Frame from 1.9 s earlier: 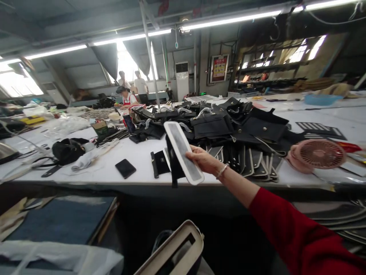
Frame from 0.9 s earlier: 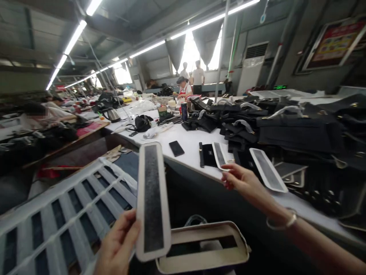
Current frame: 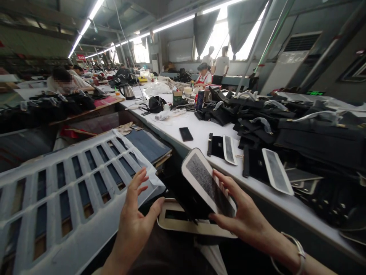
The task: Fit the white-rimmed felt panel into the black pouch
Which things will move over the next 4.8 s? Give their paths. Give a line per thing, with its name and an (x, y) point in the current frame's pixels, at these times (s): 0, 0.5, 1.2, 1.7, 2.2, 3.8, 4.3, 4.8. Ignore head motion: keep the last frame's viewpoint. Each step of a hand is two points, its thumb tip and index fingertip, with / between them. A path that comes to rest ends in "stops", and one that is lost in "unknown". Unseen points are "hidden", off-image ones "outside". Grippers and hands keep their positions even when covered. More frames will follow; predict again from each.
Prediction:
white-rimmed felt panel with black flap: (203, 187) (203, 188) (186, 215) (186, 216) (192, 214) hidden hidden (170, 209)
black pouch with cream trim and handle: (192, 222) (192, 222) (191, 234) (194, 238) (196, 240) hidden hidden (180, 208)
left hand: (158, 197)/(145, 175) (164, 196)/(159, 190) (152, 207)/(157, 204) (154, 206)/(167, 201) (154, 206)/(167, 202) unknown
right hand: (214, 209)/(215, 172) (216, 207)/(213, 176) (214, 224)/(188, 199) (208, 236)/(191, 215) (197, 219)/(186, 217) unknown

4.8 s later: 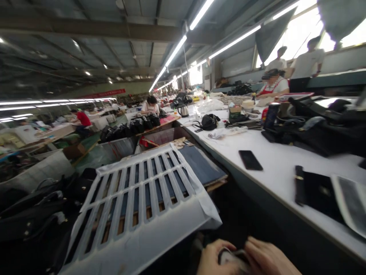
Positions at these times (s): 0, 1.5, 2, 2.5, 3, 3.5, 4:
white-rimmed felt panel with black flap: (230, 261) outside outside outside outside outside outside
black pouch with cream trim and handle: (237, 263) outside outside outside outside outside outside
left hand: (235, 268)/(233, 250) outside outside outside outside outside outside
right hand: (244, 246)/(245, 261) outside outside outside outside outside outside

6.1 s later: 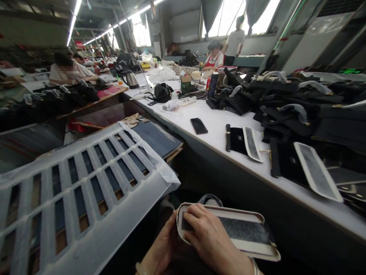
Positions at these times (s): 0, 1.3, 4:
white-rimmed felt panel with black flap: (229, 231) (227, 228) (227, 223)
black pouch with cream trim and handle: (226, 235) (224, 223) (227, 219)
left hand: (176, 211)/(189, 211) (180, 215)/(185, 206) (248, 224)/(257, 219)
right hand: (190, 232)/(184, 230) (193, 232)/(183, 217) unknown

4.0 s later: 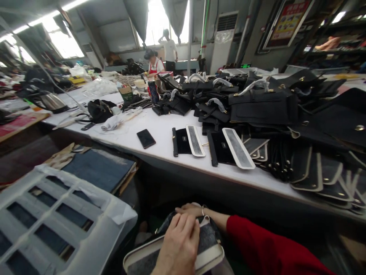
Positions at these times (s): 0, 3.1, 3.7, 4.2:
white-rimmed felt panel with black flap: (174, 252) (165, 270) (169, 263) (170, 262)
black pouch with cream trim and handle: (174, 246) (166, 274) (169, 256) (171, 258)
left hand: (195, 238)/(202, 225) (153, 229)/(146, 241) (138, 260)/(142, 264) (148, 248)/(149, 249)

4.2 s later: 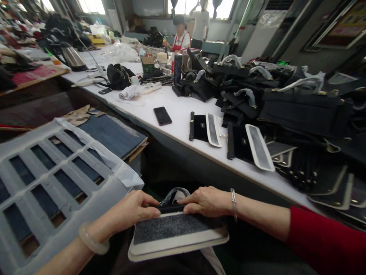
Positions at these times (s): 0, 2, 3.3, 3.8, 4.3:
black pouch with cream trim and handle: (178, 226) (174, 222) (181, 218) (179, 219) (176, 220)
left hand: (158, 213)/(157, 213) (208, 232)/(207, 241) (179, 243)/(177, 248) unknown
right hand: (184, 210)/(178, 203) (220, 217)/(212, 227) (193, 264)/(187, 243) unknown

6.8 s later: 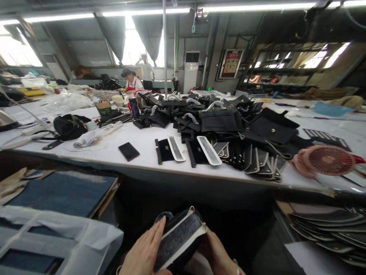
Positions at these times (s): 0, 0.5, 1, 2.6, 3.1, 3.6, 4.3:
white-rimmed felt panel with black flap: (176, 239) (188, 230) (194, 225) (179, 234) (180, 231) (178, 237) (182, 234)
black pouch with cream trim and handle: (177, 241) (186, 230) (189, 225) (180, 237) (181, 234) (180, 240) (183, 235)
yellow notched scraper tool: hidden hidden hidden (210, 207) hidden hidden (212, 243)
left hand: outside/(162, 220) (178, 254)/(180, 206) (189, 239)/(193, 199) (214, 198)/(213, 219) (203, 228)/(212, 224) (201, 235)/(214, 225) (202, 229)/(212, 210)
right hand: (203, 219)/(195, 229) (194, 206)/(196, 217) (208, 177)/(208, 180) (196, 212)/(194, 224) unknown

